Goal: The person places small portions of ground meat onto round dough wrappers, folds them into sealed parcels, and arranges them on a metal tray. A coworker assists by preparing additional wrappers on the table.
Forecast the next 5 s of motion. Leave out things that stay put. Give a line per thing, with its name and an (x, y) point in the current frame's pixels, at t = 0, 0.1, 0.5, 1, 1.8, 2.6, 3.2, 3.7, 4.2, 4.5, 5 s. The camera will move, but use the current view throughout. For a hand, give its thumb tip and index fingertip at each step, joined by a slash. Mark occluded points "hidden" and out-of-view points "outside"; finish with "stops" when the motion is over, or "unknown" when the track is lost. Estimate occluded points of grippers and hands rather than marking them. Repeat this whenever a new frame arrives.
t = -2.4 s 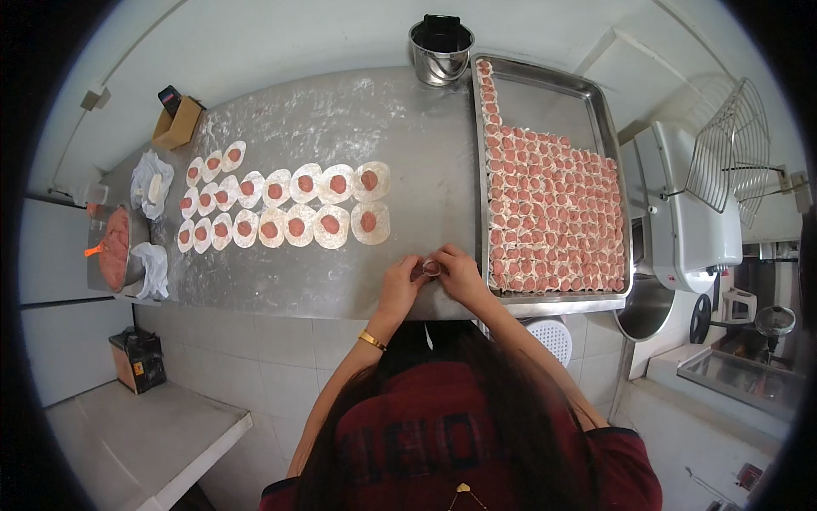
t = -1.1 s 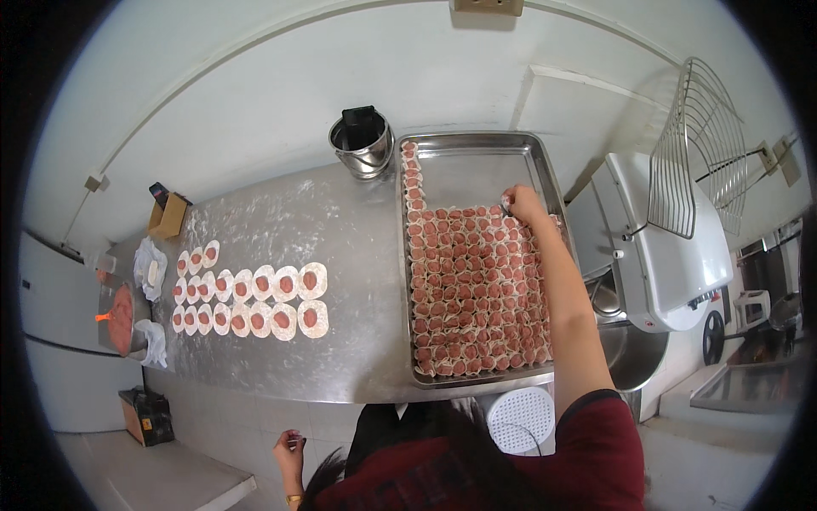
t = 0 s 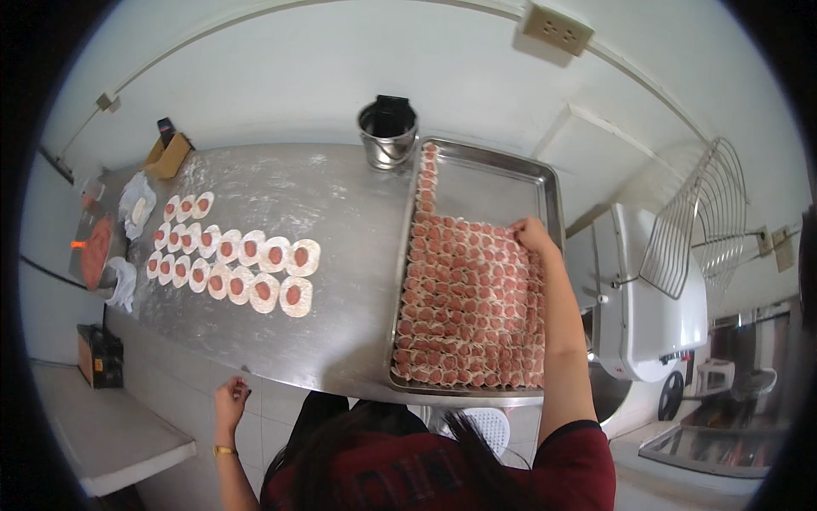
dough wrapper with meat filling: (203, 204) (203, 204) (203, 204) (212, 202) (338, 333) (335, 330) (338, 342) (341, 347) stops
left hand: (248, 390)/(245, 382) (241, 360)/(238, 354) (199, 225)/(198, 226) (200, 201)/(205, 199) (333, 319)/(340, 321) (328, 333)/(331, 327) (333, 345)/(332, 338) (340, 356)/(340, 342) (339, 359)/(341, 341) (342, 360)/(342, 344) (345, 354)/(342, 341)
right hand: (520, 234)/(511, 229) (534, 237)/(526, 227) (533, 250)/(528, 234) (447, 349)/(442, 324) (354, 340)/(351, 338) (346, 346)/(352, 335) (339, 357)/(349, 339) (352, 358)/(353, 341) stops

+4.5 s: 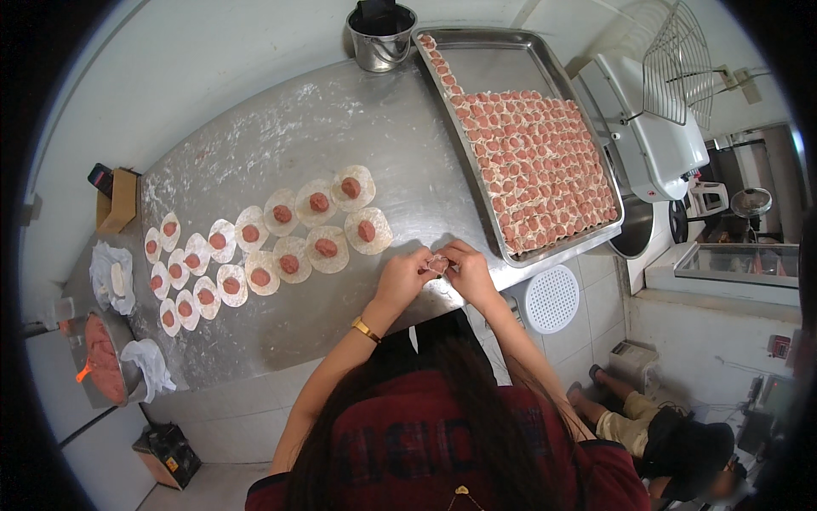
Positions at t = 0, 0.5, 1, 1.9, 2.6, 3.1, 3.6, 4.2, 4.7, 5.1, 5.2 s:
dough wrapper with meat filling: (438, 264) (440, 263) (442, 258) (441, 258) (532, 118) (523, 91) (527, 96) (530, 95) hidden hidden hidden
left hand: (440, 275)/(431, 260) (442, 267)/(431, 256) (437, 265)/(429, 254) (433, 266)/(427, 250) (366, 330)/(359, 319) (381, 413)/(373, 408) (389, 400)/(382, 393) (390, 401)/(381, 393) (326, 350)/(318, 350) (176, 258)/(174, 261) (174, 260)/(171, 264)
right hand: (447, 269)/(438, 253) (450, 263)/(442, 245) (453, 265)/(446, 242) (453, 263)/(440, 241) (538, 127)/(535, 113) (530, 95)/(519, 87) (529, 98)/(521, 92) (536, 95)/(524, 91) (543, 81)/(533, 70) (548, 123)/(539, 112) (544, 131)/(535, 120)

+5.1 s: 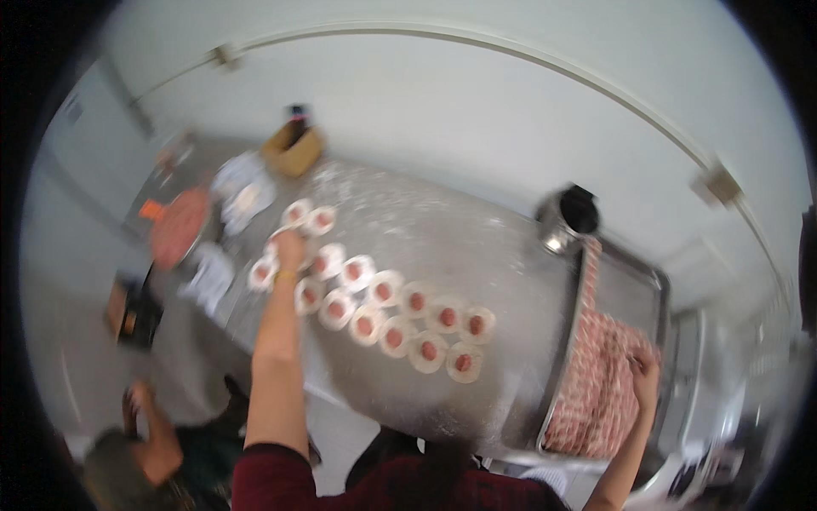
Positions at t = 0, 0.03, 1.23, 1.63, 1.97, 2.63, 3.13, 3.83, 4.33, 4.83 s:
dough wrapper with meat filling: (322, 220) (322, 220) (320, 222) (326, 221) (319, 220) (472, 406) (480, 415) stops
left hand: (304, 241)/(300, 241) (299, 239)/(295, 239) (327, 221)/(318, 216) (335, 226)/(327, 217) (314, 215)/(321, 214) (461, 399)/(472, 396) (463, 409)/(472, 400) (469, 410)/(471, 404) (466, 417)/(468, 408) (474, 419)/(474, 405)
right hand: (632, 363)/(631, 351) (625, 368)/(624, 356) (552, 428)/(550, 415) (541, 422)/(538, 405) (531, 419)/(527, 401) (495, 411)/(491, 409) (491, 423)/(492, 416) (486, 424)/(492, 414) (483, 423)/(488, 408) (487, 421)/(488, 405)

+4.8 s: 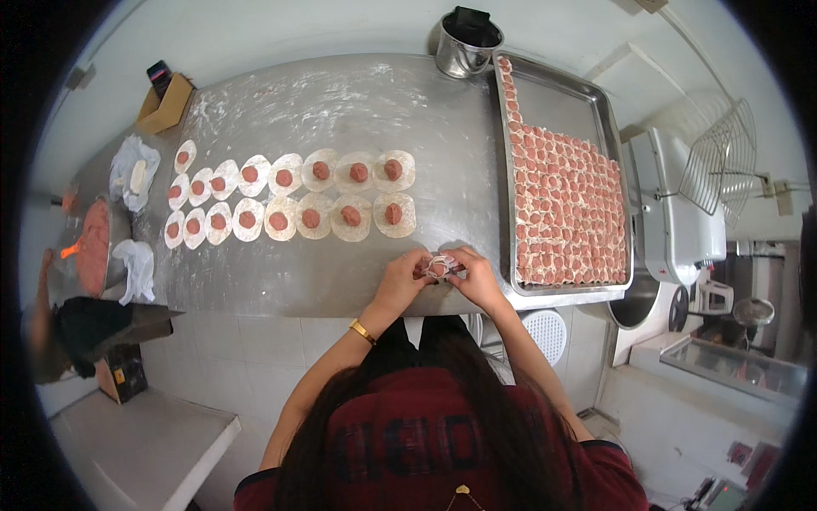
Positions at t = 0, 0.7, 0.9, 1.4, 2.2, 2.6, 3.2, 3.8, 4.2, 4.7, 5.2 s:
dough wrapper with meat filling: (439, 267) (435, 265) (437, 262) (442, 263) (444, 258) (433, 257) (602, 144) (585, 146) (583, 146) (588, 148) hidden
left hand: (433, 276)/(427, 260) (434, 273)/(421, 267) (439, 272)/(427, 263) (439, 273)/(428, 262) (438, 267)/(434, 251) (417, 273)/(410, 260) (320, 394)/(311, 390) (345, 418)/(341, 415) (349, 409)/(343, 405) (343, 405)/(331, 400) (202, 237)/(201, 241)
right hand: (449, 273)/(443, 255) (445, 265)/(436, 260) (449, 263)/(440, 257) (453, 265)/(442, 252) (453, 265)/(445, 250) (445, 270)/(430, 249) (593, 148)/(596, 134) (586, 148)/(582, 141) (588, 149)/(581, 141) (592, 148)/(586, 146) (617, 148)/(614, 139)

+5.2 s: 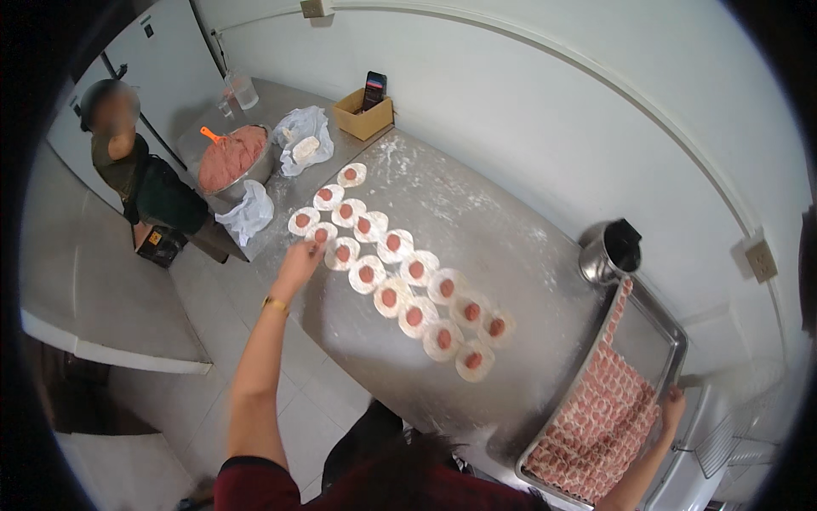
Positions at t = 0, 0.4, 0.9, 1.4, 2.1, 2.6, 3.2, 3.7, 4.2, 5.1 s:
dough wrapper with meat filling: (351, 175) (351, 175) (351, 163) (473, 359) (484, 413) (490, 417) (482, 426) stops
left hand: (323, 249)/(319, 250) (353, 179)/(340, 187) (345, 161)/(352, 163) (468, 345)/(480, 343) (467, 401)/(475, 395) (472, 410)/(478, 401) (466, 422)/(473, 408) (467, 424)/(471, 414) (470, 425)/(473, 412) (469, 418)/(473, 408)
right hand: (668, 395)/(670, 386) (633, 455)/(634, 445) (584, 452)/(586, 439) (488, 375)/(482, 367) (478, 416)/(484, 405) (482, 421)/(491, 409) (480, 428)/(487, 415) stops

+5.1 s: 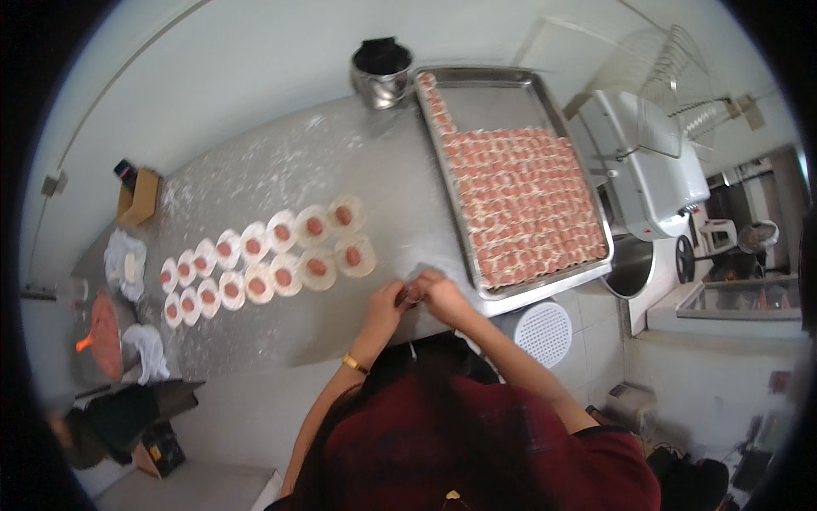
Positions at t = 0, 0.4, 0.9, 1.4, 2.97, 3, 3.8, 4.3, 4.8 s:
dough wrapper with meat filling: (412, 294) (413, 290) (555, 122) (534, 129) hidden hidden hidden hidden hidden
dough wrapper with meat filling: (354, 257) (354, 257) (354, 257) (354, 257) (354, 257) (354, 257) (370, 268) (373, 270) (392, 281)
left hand: (410, 300)/(402, 290) (385, 312)/(381, 301) (327, 399)/(323, 395) (367, 449)/(361, 447) (350, 295)/(342, 294) (351, 289)/(343, 289) (365, 283)/(361, 270) (373, 280)/(365, 274) (390, 293)/(383, 286)
right hand: (424, 294)/(413, 287) (415, 302)/(401, 289) (554, 129)/(553, 119) (534, 134)/(530, 127) (416, 222)/(408, 217) (404, 235)/(398, 229) (388, 269)/(381, 256) (391, 274)/(385, 263) (403, 283)/(394, 269)

